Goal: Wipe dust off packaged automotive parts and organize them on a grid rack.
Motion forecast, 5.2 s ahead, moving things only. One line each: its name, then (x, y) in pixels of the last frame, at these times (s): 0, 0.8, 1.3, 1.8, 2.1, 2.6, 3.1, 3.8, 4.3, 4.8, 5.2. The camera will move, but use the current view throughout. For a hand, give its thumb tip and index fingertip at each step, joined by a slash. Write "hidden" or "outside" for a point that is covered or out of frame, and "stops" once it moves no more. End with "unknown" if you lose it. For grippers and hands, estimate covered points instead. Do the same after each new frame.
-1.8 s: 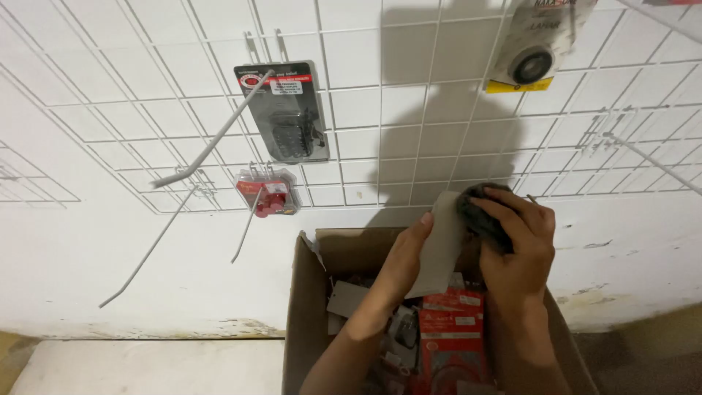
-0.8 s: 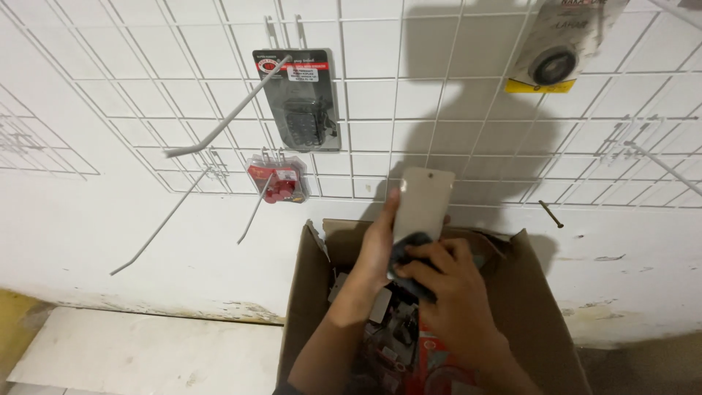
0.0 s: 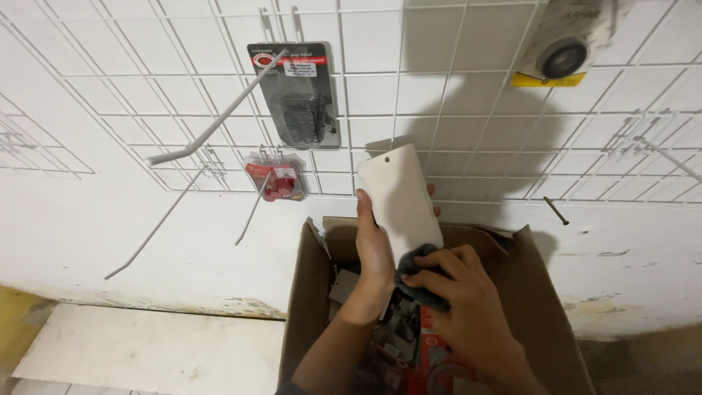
black and red blister pack with white back: (403, 204) (428, 217) (442, 226) (455, 253) (452, 254) (449, 240) (423, 218) (396, 206) (417, 215) (440, 235) (447, 246)
dark gray wiping cloth: (422, 275) (450, 240) (454, 235) (483, 223) (477, 224) (496, 217) (464, 231) (430, 271) (442, 257) (455, 226) (466, 223)
left hand: (359, 194)/(397, 175) (390, 201)/(419, 191) (412, 206)/(422, 248) (453, 214)/(461, 215) (447, 209)/(461, 213) (437, 211)/(462, 235) (403, 167)/(406, 186) (357, 199)/(383, 182) (386, 209)/(401, 189) (424, 206)/(454, 189) (432, 216)/(452, 206)
right hand: (423, 308)/(407, 283) (455, 262)/(437, 233) (458, 258)/(440, 227) (476, 235)/(460, 217) (470, 239)/(453, 218) (494, 224)/(479, 205) (469, 253)/(446, 229) (436, 302)/(414, 269) (440, 284)/(427, 252) (454, 250)/(440, 216) (460, 239)/(456, 208)

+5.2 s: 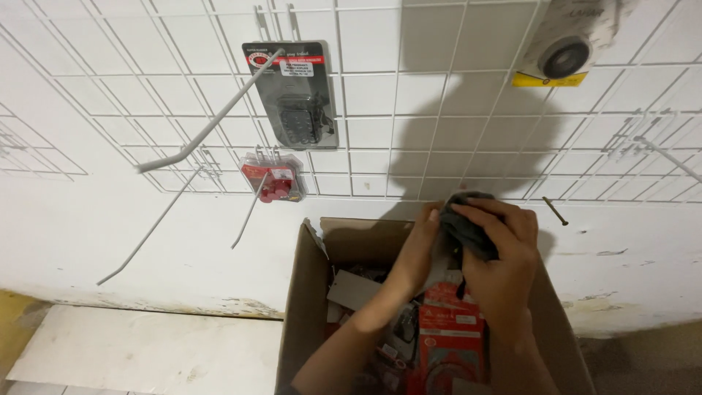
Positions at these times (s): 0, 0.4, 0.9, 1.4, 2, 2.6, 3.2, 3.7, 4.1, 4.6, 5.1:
black and red blister pack with white back: (448, 247) (452, 253) (448, 252) (420, 222) (435, 233) (421, 222) (446, 245) (441, 253) (446, 226) (460, 238) (462, 232)
dark gray wiping cloth: (467, 224) (474, 227) (470, 227) (425, 265) (467, 226) (451, 265) (489, 224) (466, 237) (463, 257) (503, 279) (480, 229)
left hand: (433, 216)/(452, 206) (449, 213)/(456, 197) (436, 216)/(456, 201) (393, 203)/(401, 192) (415, 195)/(427, 184) (392, 197)/(401, 189) (444, 205)/(444, 197) (433, 223)/(457, 217) (421, 228)/(451, 188) (462, 254)/(458, 236) (432, 224)/(449, 216)
right hand: (461, 240)/(457, 208) (469, 237)/(459, 216) (465, 240)/(459, 213) (425, 289)/(410, 264) (465, 237)/(447, 215) (464, 288)/(435, 271) (486, 237)/(474, 214) (453, 247)/(454, 221) (429, 263)/(455, 219) (495, 237)/(504, 208) (471, 256)/(456, 224)

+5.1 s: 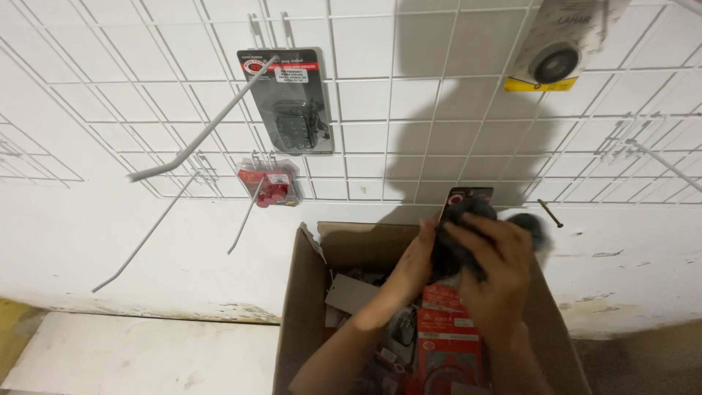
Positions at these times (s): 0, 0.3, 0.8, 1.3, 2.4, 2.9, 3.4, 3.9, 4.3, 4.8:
black and red blister pack with white back: (456, 235) (456, 235) (457, 236) (455, 234) (456, 240) (459, 243) (454, 237) (441, 224) (404, 212) (404, 213)
dark gray wiping cloth: (474, 232) (482, 227) (469, 227) (495, 216) (491, 224) (475, 237) (479, 237) (483, 250) (443, 280) (431, 285)
left hand: (427, 227)/(444, 219) (432, 220)/(455, 212) (446, 206)/(448, 213) (447, 203)/(448, 202) (448, 212)/(448, 210) (436, 232)/(463, 230) (427, 225)/(456, 218) (406, 220)/(437, 203) (365, 213)/(411, 189) (373, 220)/(418, 202)
right hand: (465, 258)/(450, 227) (483, 240)/(476, 220) (469, 235)/(453, 224) (495, 223)/(480, 207) (486, 230)/(476, 215) (470, 254)/(465, 229) (482, 261)/(468, 234) (473, 252)/(485, 225) (450, 301)/(436, 268) (432, 307)/(421, 269)

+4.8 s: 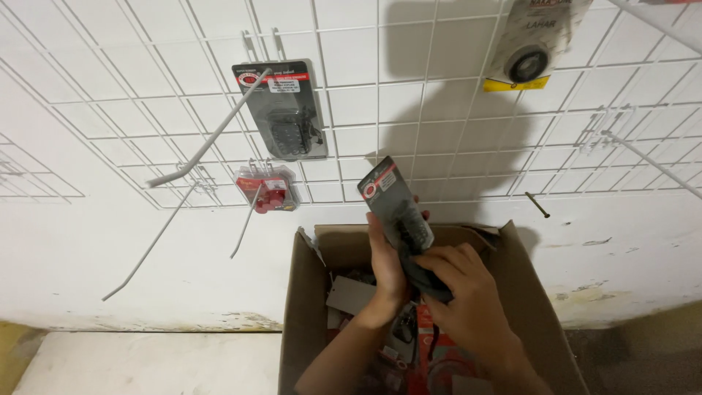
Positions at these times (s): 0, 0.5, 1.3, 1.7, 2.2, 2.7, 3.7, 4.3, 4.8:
black and red blister pack with white back: (397, 208) (399, 211) (442, 227) (447, 229) (421, 214) (439, 228) (406, 215) (437, 225) (443, 226)
dark gray wiping cloth: (426, 275) (431, 270) (466, 232) (462, 236) (443, 254) (463, 230) (448, 270) (445, 239) (458, 234)
left hand: (368, 217)/(409, 198) (374, 219)/(405, 197) (421, 196)/(422, 208) (428, 221)/(454, 201) (390, 204)/(433, 200) (423, 221)/(442, 200) (372, 211)/(419, 197) (417, 214)/(437, 196) (420, 216)/(444, 200)
right hand: (428, 296)/(416, 261) (434, 289)/(423, 261) (470, 238)/(456, 219) (477, 260)/(459, 225) (445, 284)/(430, 261) (452, 275)/(435, 260) (442, 291)/(427, 274) (449, 263)/(434, 242) (465, 258)/(450, 232)

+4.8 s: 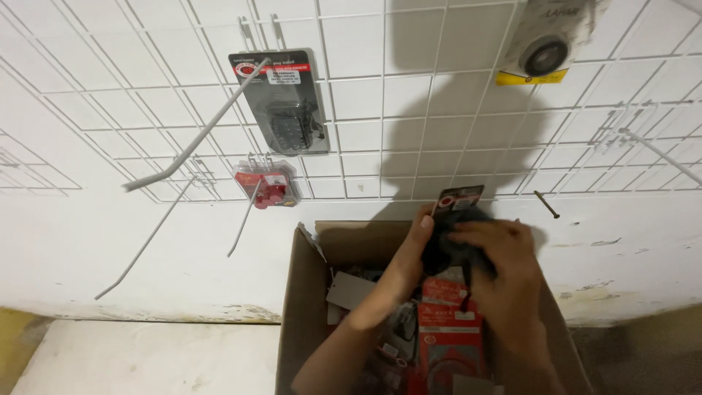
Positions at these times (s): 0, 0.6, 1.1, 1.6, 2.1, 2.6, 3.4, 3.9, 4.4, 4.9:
black and red blister pack with white back: (450, 230) (459, 240) (461, 242) (431, 220) (397, 208) (406, 209) (449, 224) (460, 220) (467, 240) (457, 237)
dark gray wiping cloth: (465, 238) (474, 235) (504, 224) (472, 234) (448, 252) (426, 266) (479, 209) (475, 221) (502, 197) (463, 231)
left hand: (426, 219)/(450, 202) (438, 224)/(463, 215) (436, 223)/(463, 213) (395, 196)/(400, 199) (361, 197)/(408, 176) (387, 223)/(399, 190) (426, 208)/(444, 188) (431, 203)/(462, 191) (449, 220)/(473, 206) (432, 211)/(456, 194)
right hand: (471, 263)/(457, 237) (464, 260)/(453, 237) (492, 238)/(488, 218) (468, 233)/(457, 223) (449, 270)/(442, 237) (421, 279)/(419, 248) (481, 215)/(468, 197) (466, 225)/(452, 220) (493, 192)/(488, 183) (462, 235)/(445, 227)

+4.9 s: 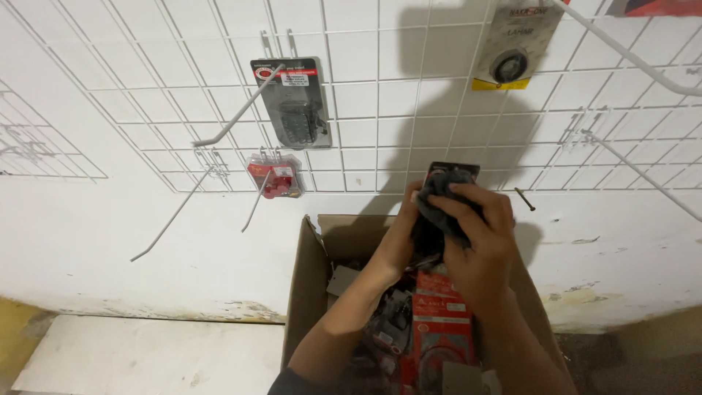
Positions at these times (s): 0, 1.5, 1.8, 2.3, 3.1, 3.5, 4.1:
black and red blister pack with white back: (441, 213) (398, 193) (420, 213) (427, 208) (437, 213) (452, 223) (448, 223)
dark gray wiping cloth: (445, 205) (416, 262) (442, 239) (448, 218) (457, 214) (452, 227) (483, 204)
left hand: (417, 187)/(441, 177) (372, 197)/(389, 170) (413, 225)/(417, 189) (404, 206)/(424, 189) (413, 197)/(433, 184) (432, 209)/(452, 200) (427, 205)/(443, 185)
right hand: (445, 211)/(428, 200) (419, 280)/(407, 247) (428, 242)/(436, 219) (445, 221)/(441, 202) (460, 224)/(451, 207) (447, 222)/(451, 210) (475, 202)/(473, 192)

